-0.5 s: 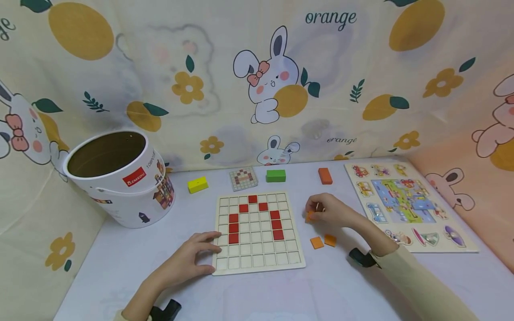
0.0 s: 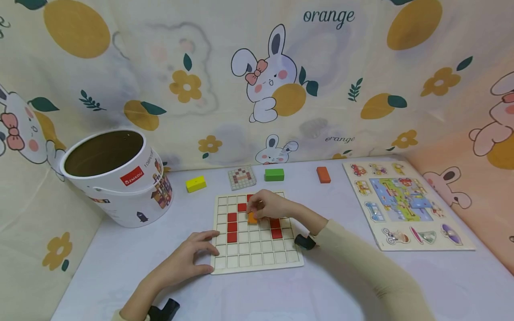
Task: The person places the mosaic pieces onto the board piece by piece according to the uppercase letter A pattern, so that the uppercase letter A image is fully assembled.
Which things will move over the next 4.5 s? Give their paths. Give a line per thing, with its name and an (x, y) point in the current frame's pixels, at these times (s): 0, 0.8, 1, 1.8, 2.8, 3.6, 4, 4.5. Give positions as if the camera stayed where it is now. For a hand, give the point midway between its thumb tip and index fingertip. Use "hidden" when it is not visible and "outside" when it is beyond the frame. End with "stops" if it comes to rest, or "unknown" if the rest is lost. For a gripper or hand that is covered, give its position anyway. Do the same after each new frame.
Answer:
orange square mosaic tile: (252, 218) (243, 226) stops
orange square mosaic tile: hidden hidden hidden hidden (324, 233) (254, 224) stops
right hand: (256, 215) (261, 218) (266, 231) (299, 234) (323, 233) (257, 223) (264, 226) (315, 245)

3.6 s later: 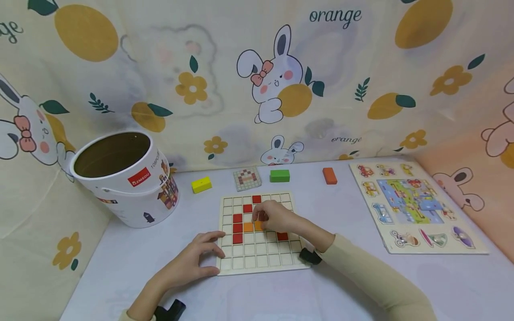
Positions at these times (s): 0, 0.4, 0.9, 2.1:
orange square mosaic tile: hidden hidden (322, 244) (298, 225)
right hand: (263, 224) (270, 227) (321, 247) (306, 223)

